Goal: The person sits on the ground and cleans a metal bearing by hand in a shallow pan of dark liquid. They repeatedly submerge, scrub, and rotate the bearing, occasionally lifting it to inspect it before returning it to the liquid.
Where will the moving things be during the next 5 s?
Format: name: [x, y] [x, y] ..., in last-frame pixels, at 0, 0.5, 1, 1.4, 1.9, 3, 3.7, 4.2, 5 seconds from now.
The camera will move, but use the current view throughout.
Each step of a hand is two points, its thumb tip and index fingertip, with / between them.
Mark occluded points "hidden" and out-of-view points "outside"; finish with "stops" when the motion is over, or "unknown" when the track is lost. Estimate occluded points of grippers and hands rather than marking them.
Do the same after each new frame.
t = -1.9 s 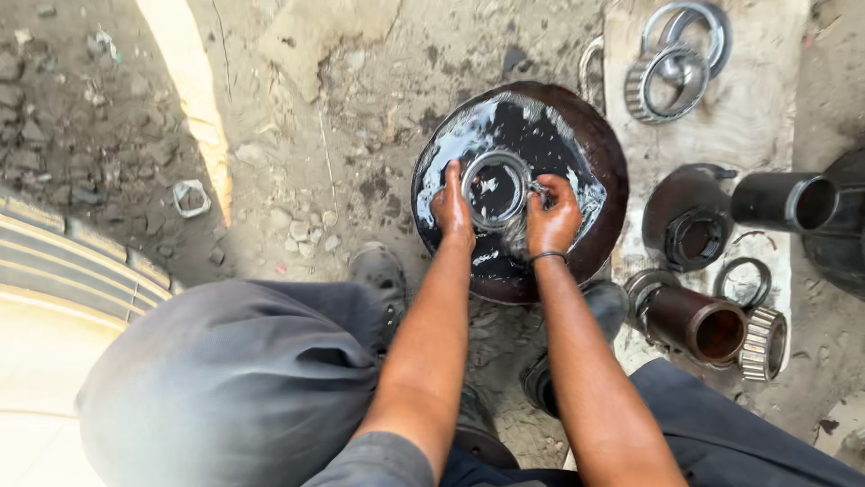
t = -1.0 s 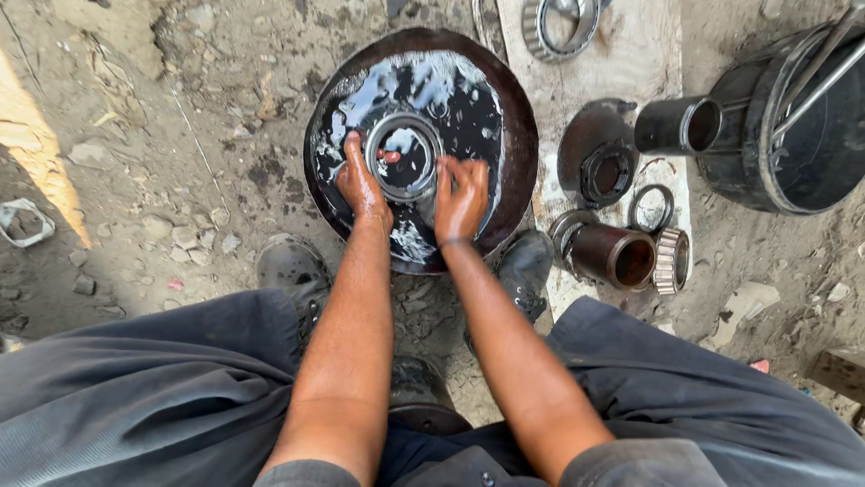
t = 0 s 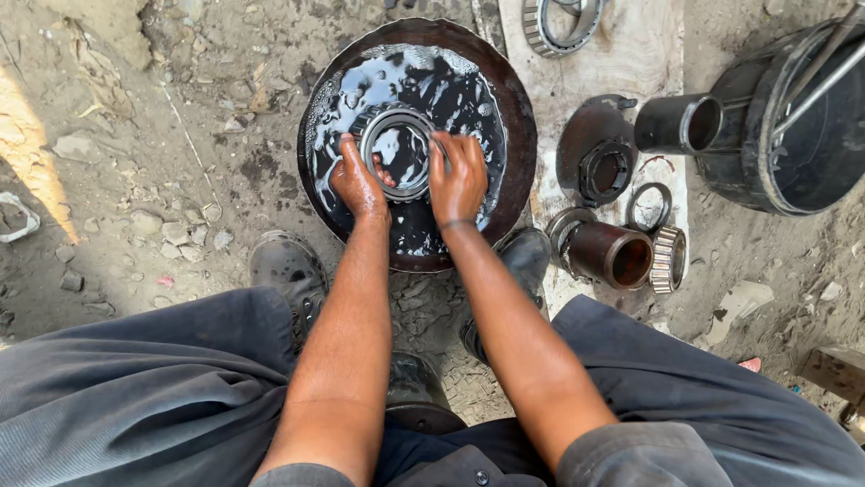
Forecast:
small dirty gray rag: [439, 160] [437, 161] [435, 161] [432, 160] [438, 147] [425, 154] [416, 153] [431, 192] [434, 175]
right hand: [430, 150]/[435, 139] [420, 123]/[429, 115] [415, 125]/[422, 116] [409, 120]/[414, 112] [429, 139]/[430, 132] [399, 120]/[406, 108] [384, 128]/[388, 115] [431, 142]/[439, 139] [427, 130]/[439, 135]

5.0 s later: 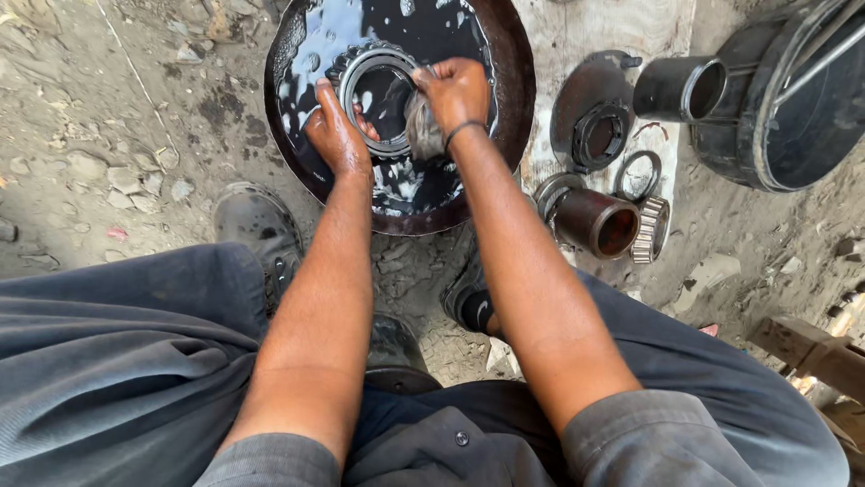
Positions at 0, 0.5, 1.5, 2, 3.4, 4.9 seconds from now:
tapered roller bearing: [378, 100] [392, 98] [428, 83] [423, 88] [438, 107] [424, 124]
small dirty gray rag: [423, 130] [403, 172] [419, 165] [429, 151] [419, 49] [449, 141]
left hand: [317, 78]/[353, 112] [328, 74]/[363, 97] [435, 74]/[440, 71] [403, 47]/[444, 64] [428, 95]/[426, 130] [448, 69]/[440, 106]
right hand: [418, 78]/[431, 85] [411, 140]/[412, 145] [419, 166]/[431, 136] [442, 154]/[434, 135] [430, 30]/[429, 31] [439, 166]/[461, 130]

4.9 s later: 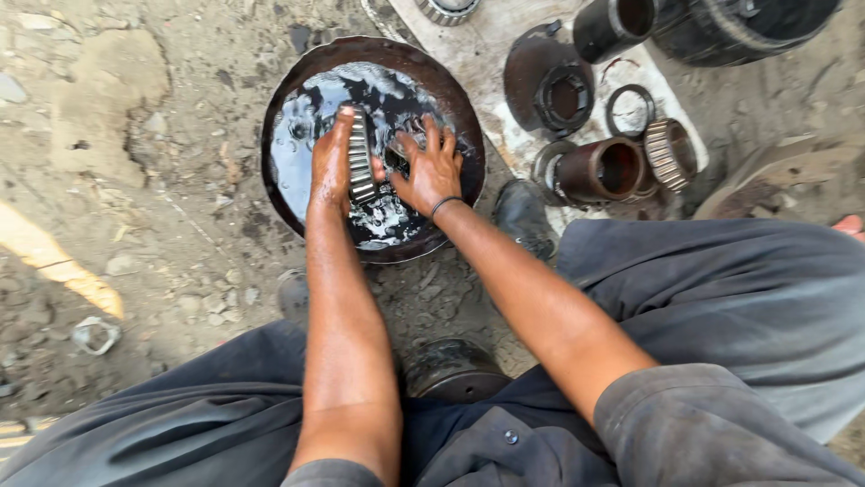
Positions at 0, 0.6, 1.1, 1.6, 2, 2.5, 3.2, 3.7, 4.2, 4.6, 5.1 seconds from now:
tapered roller bearing: [358, 156] [362, 142] [349, 158] [352, 163] [354, 167] [356, 172] [354, 160] [363, 148] [376, 155] [378, 154] [390, 152]
small dirty gray rag: [399, 154] [396, 195] hidden hidden hidden hidden [372, 122] [374, 105] [390, 104] stops
left hand: [345, 106]/[366, 134] [349, 125]/[366, 127] [325, 142]/[352, 146] [324, 161]/[360, 151] [332, 164]/[358, 168] [326, 145]/[350, 167] [304, 149]/[332, 161] [326, 147]/[347, 168] [337, 154]/[355, 181] [341, 154]/[358, 179] [351, 155]/[365, 181]
right hand: [401, 179]/[404, 140] [400, 213]/[394, 192] [339, 173]/[355, 149] [353, 176]/[357, 156] [345, 154]/[361, 136] [349, 143]/[366, 128] [362, 117]/[379, 114] [357, 111]/[371, 100] [369, 105]/[380, 107] [366, 96]/[380, 99] [378, 94]/[384, 107]

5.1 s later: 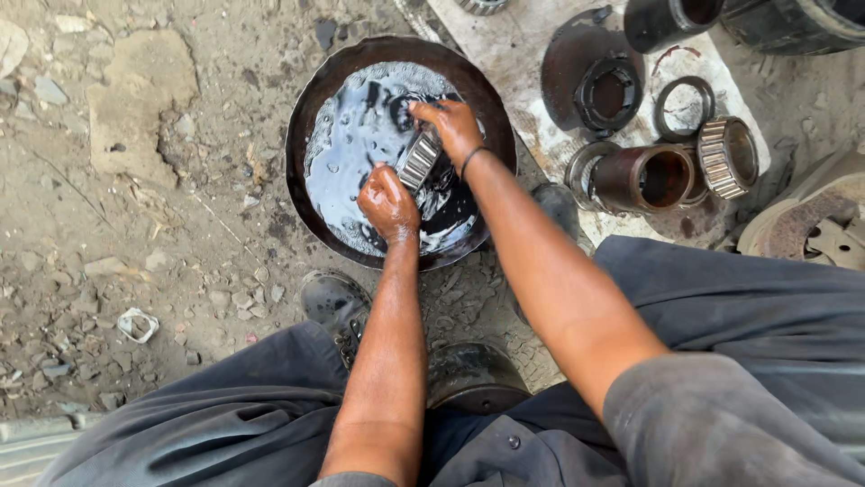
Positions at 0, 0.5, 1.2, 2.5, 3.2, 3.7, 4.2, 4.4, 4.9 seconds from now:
tapered roller bearing: [419, 160] [407, 163] [379, 181] [364, 188] hidden hidden [363, 136] [359, 139] [361, 155]
small dirty gray rag: [419, 111] [420, 108] [404, 130] [391, 137] hidden hidden hidden [391, 146] hidden
left hand: [379, 165]/[394, 190] [370, 169]/[384, 191] [328, 156]/[364, 180] [316, 166]/[346, 176] [324, 143]/[338, 176] [348, 121]/[353, 155] [336, 122]/[347, 151] [332, 125]/[346, 155] [336, 119]/[340, 145]
right hand: [404, 103]/[412, 114] [397, 105]/[407, 107] [382, 116]/[387, 135] [377, 131]/[387, 142] [353, 152]/[365, 142] [361, 133]/[366, 129] [401, 123]/[395, 103] [399, 137]/[390, 114] [394, 148]/[382, 128]

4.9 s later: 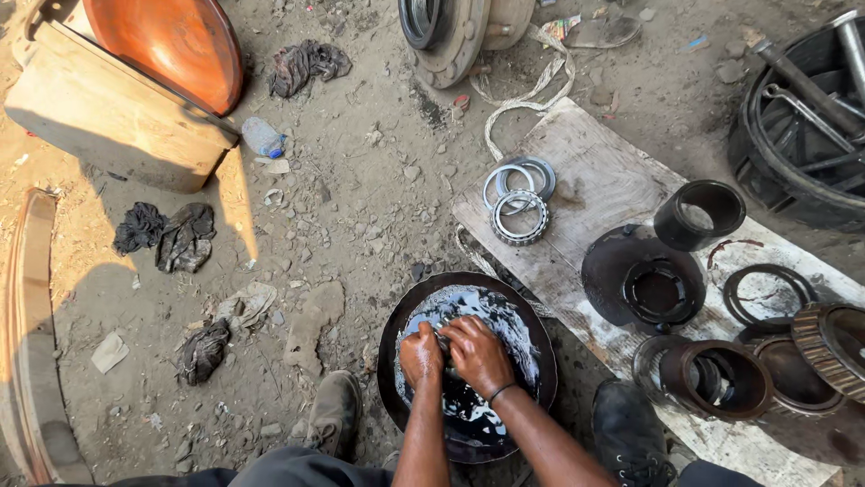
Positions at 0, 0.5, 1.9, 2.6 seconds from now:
tapered roller bearing: [443, 348] [447, 344] [465, 341] [464, 350]
left hand: [423, 322]/[430, 340] [426, 325]/[432, 342] [445, 323]/[449, 334] [440, 338]/[457, 348]
right hand: [457, 342]/[448, 327] [461, 345]/[456, 334] [460, 364]/[464, 352] [488, 372]/[494, 369]

